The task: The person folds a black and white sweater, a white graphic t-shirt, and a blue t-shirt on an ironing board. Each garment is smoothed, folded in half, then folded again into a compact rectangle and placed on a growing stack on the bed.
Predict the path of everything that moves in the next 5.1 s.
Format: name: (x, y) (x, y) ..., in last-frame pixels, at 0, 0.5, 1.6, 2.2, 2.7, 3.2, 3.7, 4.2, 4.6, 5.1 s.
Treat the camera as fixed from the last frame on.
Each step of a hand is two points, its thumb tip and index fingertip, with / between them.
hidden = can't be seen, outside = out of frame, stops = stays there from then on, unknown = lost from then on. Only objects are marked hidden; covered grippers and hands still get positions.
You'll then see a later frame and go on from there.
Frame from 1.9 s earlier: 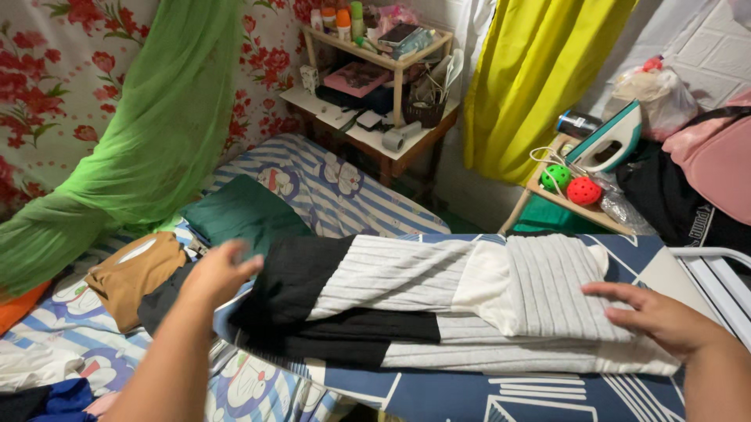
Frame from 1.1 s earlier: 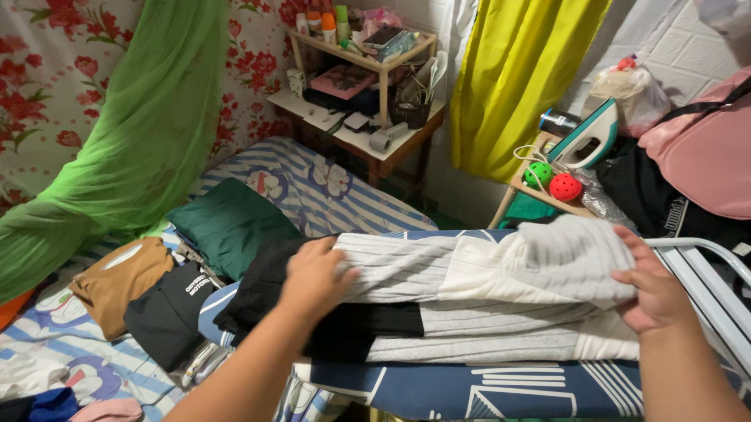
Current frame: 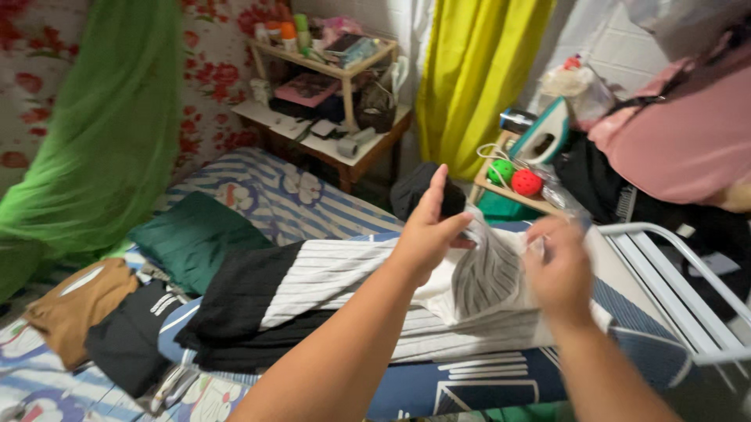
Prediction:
left hand: (468, 218)/(444, 170) (375, 236)/(326, 196) (233, 313)/(247, 281) (242, 280)/(214, 264) (246, 293)/(219, 276) (248, 291)/(220, 274) stops
right hand: (520, 249)/(515, 241) (419, 323)/(424, 282) (467, 251)/(474, 241) (529, 246)/(544, 235) (544, 264)/(544, 243) (574, 238)/(595, 243) (510, 235)/(518, 222) (452, 243)/(457, 237) (409, 286)/(415, 246) (379, 300)/(398, 255)

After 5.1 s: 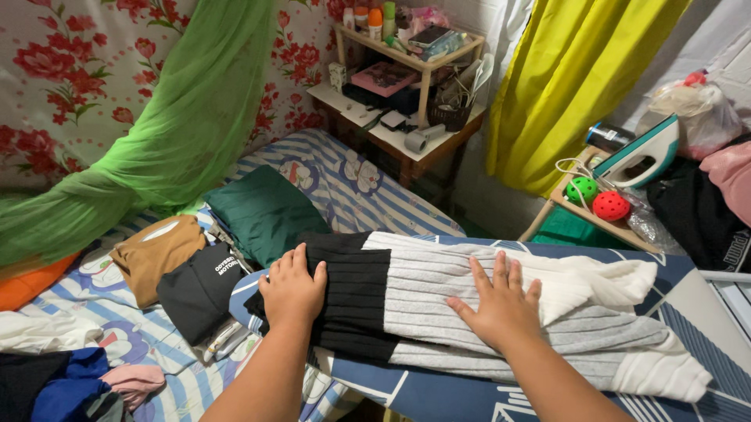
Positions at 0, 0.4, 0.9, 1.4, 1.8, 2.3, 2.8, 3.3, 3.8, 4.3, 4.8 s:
black, grey and white ribbed sweater: (452, 302) (445, 300) (440, 304) (437, 304) (437, 304) (433, 300) (447, 301) (513, 298) (529, 306) (523, 311) (520, 311)
left hand: (321, 263)/(298, 244) (317, 263)/(301, 237) (360, 231)/(357, 230) (328, 231)/(319, 233) (310, 258)/(311, 249) (294, 287)/(294, 242) (335, 254)/(343, 200) (460, 279)/(464, 259) (457, 315)/(464, 273) (447, 269)/(427, 233) (431, 289)/(393, 238)
right hand: (449, 300)/(474, 258) (447, 300)/(473, 259) (447, 301)/(471, 258) (452, 297)/(475, 257) (455, 297)/(477, 259) (456, 298)/(477, 259) (467, 269)/(483, 243) (499, 290)/(517, 251) (447, 306)/(447, 263) (463, 303)/(477, 260) (462, 299)/(484, 257)

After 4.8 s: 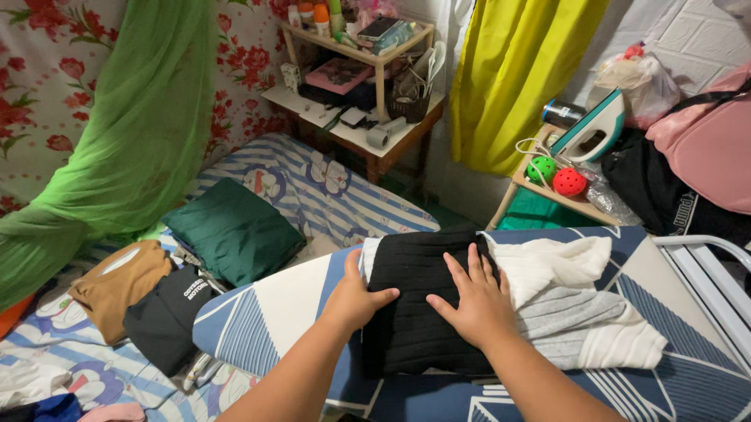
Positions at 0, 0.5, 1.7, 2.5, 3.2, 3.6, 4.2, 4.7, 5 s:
black, grey and white ribbed sweater: (487, 302) (444, 302) (535, 307) (539, 310) (507, 301) (504, 305) (489, 298) (487, 300) (431, 288)
left hand: (397, 292)/(355, 245) (369, 271)/(333, 217) (549, 336)/(538, 285) (510, 270)/(501, 240) (471, 388)/(517, 368) (464, 273)/(457, 245) (443, 281)/(420, 270) (448, 302)/(443, 290) (389, 300)/(393, 292)
right hand: (431, 298)/(448, 252) (406, 298)/(418, 252) (524, 287)/(530, 254) (559, 264)/(565, 257) (609, 263)/(603, 255) (565, 275)/(572, 262) (583, 258)/(576, 256) (523, 299)/(516, 287) (479, 255)/(477, 231)

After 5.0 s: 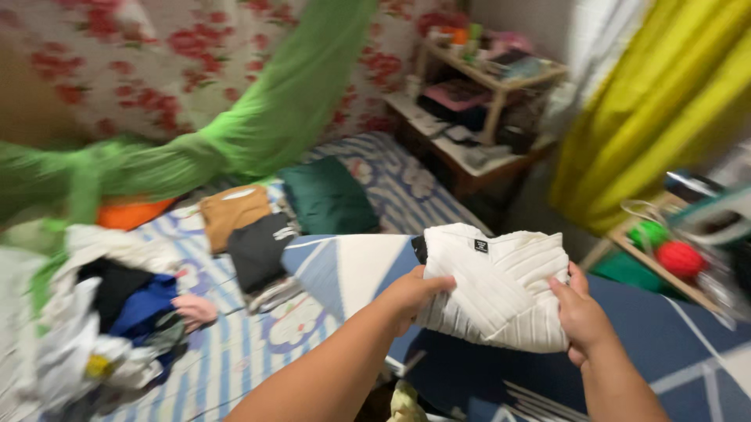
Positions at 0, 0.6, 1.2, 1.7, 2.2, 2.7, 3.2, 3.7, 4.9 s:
black, grey and white ribbed sweater: (493, 287) (336, 201) (324, 150) (336, 180) (329, 174) (307, 177) stops
white graphic t-shirt: (80, 349) (80, 349) (80, 349) (80, 349) (80, 349) (80, 349) (80, 349) (80, 349) (202, 163)
left hand: (451, 279)/(455, 278) (293, 203)/(297, 204) (300, 164)/(289, 162) (324, 201)/(315, 200) (315, 205)/(305, 202) (238, 216)/(216, 176) (119, 277)/(70, 232) (41, 341)/outside outside
right hand: (552, 276)/(556, 257) (366, 195)/(372, 170) (354, 151)/(346, 140) (356, 203)/(358, 184) (348, 193)/(350, 168) (300, 194)/(296, 150) (205, 220)/(177, 167) (115, 268)/(77, 230) (134, 268)/(140, 264)

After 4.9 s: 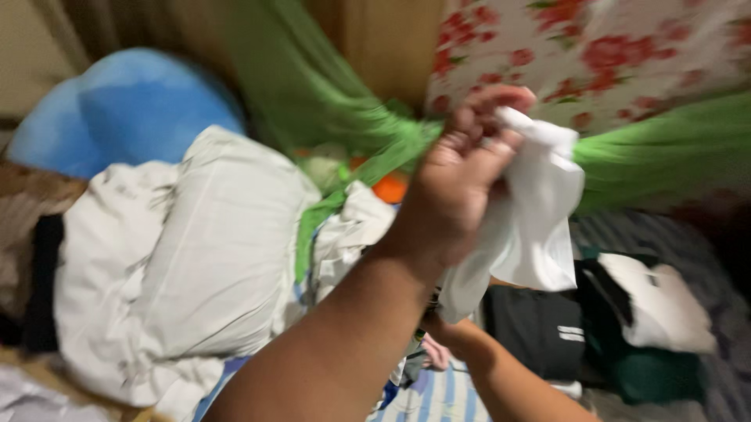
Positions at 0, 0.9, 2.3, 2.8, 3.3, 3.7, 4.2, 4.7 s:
white graphic t-shirt: (522, 223) outside outside outside outside outside outside outside
left hand: (504, 146)/(515, 119) outside outside outside outside outside outside outside

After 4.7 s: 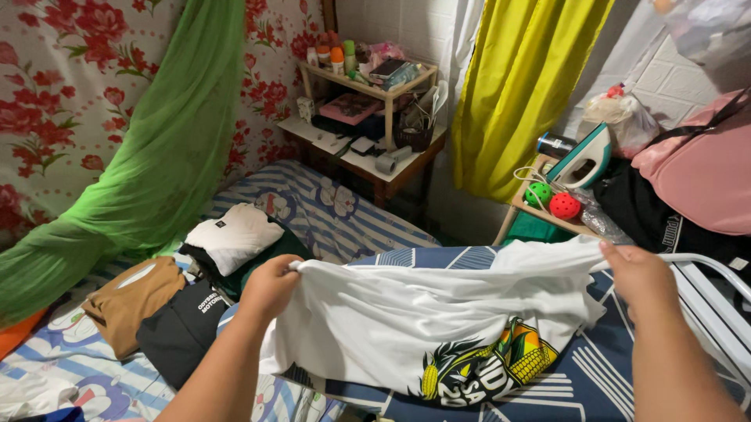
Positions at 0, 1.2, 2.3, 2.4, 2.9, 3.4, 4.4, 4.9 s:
white graphic t-shirt: (440, 322) (425, 317) (444, 308) (441, 308) (480, 239) (467, 304) (454, 299) (459, 303)
left hand: (296, 276)/(302, 266) (484, 311)/(481, 259) (310, 324)/(318, 277) (312, 329)/(318, 286) (322, 244)/(322, 223) (260, 315)/(275, 306) (282, 281)/(266, 261) (284, 293)/(285, 282)
right hand: (601, 246)/(606, 254) (532, 260)/(526, 254) (564, 330)/(560, 289) (557, 331)/(551, 297) (643, 235)/(664, 218) (725, 254)/(706, 245) (628, 282)/(634, 279) (639, 304)/(656, 287)

